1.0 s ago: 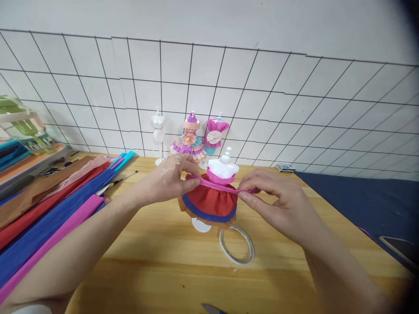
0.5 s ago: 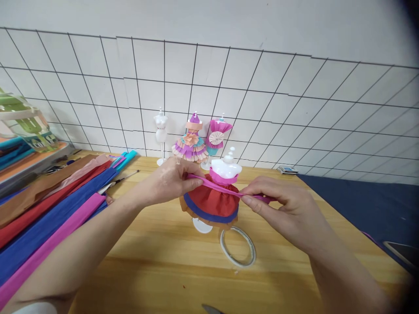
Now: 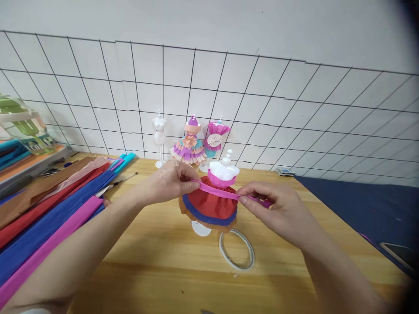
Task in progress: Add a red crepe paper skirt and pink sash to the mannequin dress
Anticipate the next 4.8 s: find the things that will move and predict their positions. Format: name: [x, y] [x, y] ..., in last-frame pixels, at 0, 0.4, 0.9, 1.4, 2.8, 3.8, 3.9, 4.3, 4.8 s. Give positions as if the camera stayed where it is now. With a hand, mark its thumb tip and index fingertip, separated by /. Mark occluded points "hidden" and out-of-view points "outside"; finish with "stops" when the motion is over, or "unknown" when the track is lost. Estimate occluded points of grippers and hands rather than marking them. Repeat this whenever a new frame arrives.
pink crepe paper sash: [219, 193] [220, 189] [219, 189] [221, 189] [217, 186] [218, 184] [219, 186] [221, 195] [217, 192]
left hand: [196, 186]/[197, 192] [199, 179]/[205, 182] [204, 180]/[204, 182] [202, 183]/[205, 186] [207, 181]/[198, 184] [204, 180]/[205, 184] [203, 183]/[206, 185] [205, 188]/[206, 194] [196, 184]/[200, 193]
right hand: [240, 196]/[237, 205] [236, 190]/[242, 198] [232, 189]/[236, 189] [237, 191]/[237, 195] [227, 185]/[228, 186] [233, 184]/[234, 187] [237, 186]/[237, 192] [240, 195]/[238, 203] [233, 193]/[234, 200]

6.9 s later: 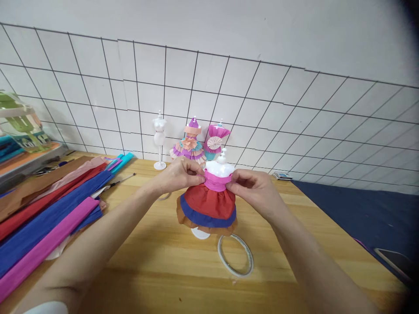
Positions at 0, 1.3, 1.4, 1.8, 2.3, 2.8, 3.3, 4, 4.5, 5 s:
left hand: [206, 182]/[203, 185] [205, 177]/[202, 182] [204, 178]/[201, 181] [202, 179]/[200, 182] [198, 179]/[199, 183] [195, 181]/[193, 183] [191, 181]/[189, 185] [191, 180]/[191, 183] [195, 176]/[193, 178] [200, 177]/[198, 178]
right hand: [226, 185]/[230, 189] [226, 188]/[225, 191] [227, 188]/[226, 190] [227, 190]/[232, 196] [228, 192]/[231, 197] [231, 191]/[229, 197] [232, 195]/[225, 201] [229, 192]/[222, 197] [228, 191]/[227, 195] [224, 189]/[231, 194]

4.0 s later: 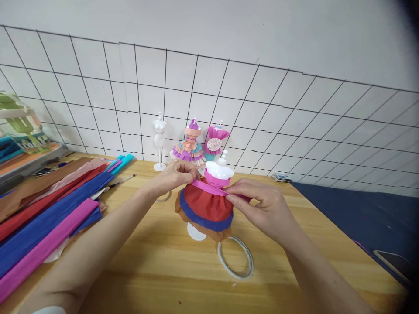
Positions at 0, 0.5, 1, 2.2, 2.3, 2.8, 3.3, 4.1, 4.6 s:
pink crepe paper sash: [211, 189] [213, 189] [214, 189] [214, 196] [214, 196] [214, 198] [214, 197] [214, 198] [208, 202]
mannequin with red, blue and brown skirt: [208, 202] [208, 202] [208, 203] [209, 208] [208, 208] [208, 209] [208, 209] [209, 210] [206, 215]
left hand: [191, 182]/[191, 184] [195, 178]/[193, 180] [200, 178]/[198, 180] [209, 189]/[208, 184] [210, 189]/[213, 183] [211, 191]/[223, 178] [212, 192]/[221, 182] [198, 183]/[199, 181] [203, 195]/[196, 187]
right hand: [229, 194]/[222, 199] [228, 192]/[227, 197] [224, 191]/[231, 196] [219, 194]/[216, 190] [219, 195]/[216, 190] [218, 196]/[212, 184] [218, 197]/[213, 188] [218, 196]/[213, 188] [214, 201]/[225, 209]

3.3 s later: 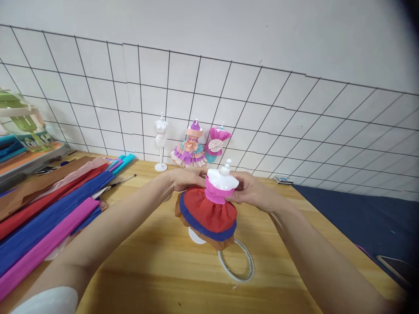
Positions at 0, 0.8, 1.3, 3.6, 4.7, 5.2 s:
pink crepe paper sash: [215, 198] [215, 199] [209, 203] [199, 206] [207, 208] [200, 213]
mannequin with red, blue and brown skirt: [209, 209] [210, 210] [208, 215] [193, 226] [199, 222] [199, 222]
left hand: [213, 193]/[222, 183] [200, 183]/[201, 182] [205, 196]/[197, 187] unknown
right hand: [220, 198]/[215, 188] [220, 197]/[214, 188] [215, 202]/[227, 210] [209, 213]/[194, 210] [219, 213]/[213, 210] [219, 198]/[210, 206]

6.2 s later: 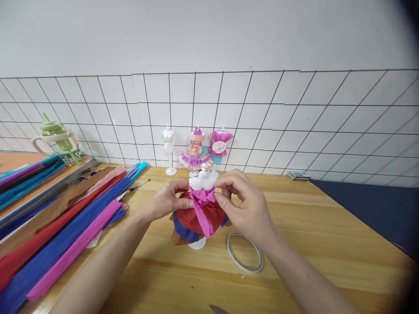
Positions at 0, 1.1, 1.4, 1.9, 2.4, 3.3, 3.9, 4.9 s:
right hand: [220, 191]/[219, 194] [212, 208]/[222, 214] [226, 199]/[228, 210] [227, 199]/[225, 202] [227, 196]/[214, 204] [222, 191]/[230, 199] [225, 192]/[224, 189] [225, 200]/[219, 204]

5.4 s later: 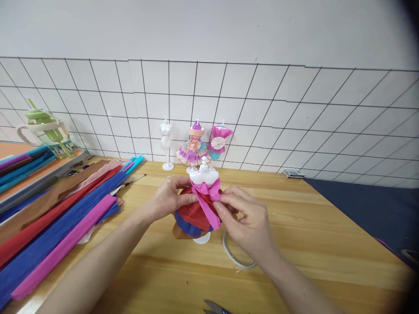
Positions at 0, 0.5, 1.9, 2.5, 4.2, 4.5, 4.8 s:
right hand: [217, 200]/[210, 207] [215, 201]/[206, 202] [212, 210]/[200, 192] [207, 221]/[201, 193] [218, 224]/[205, 199] [221, 227]/[208, 207] [210, 186]/[200, 196]

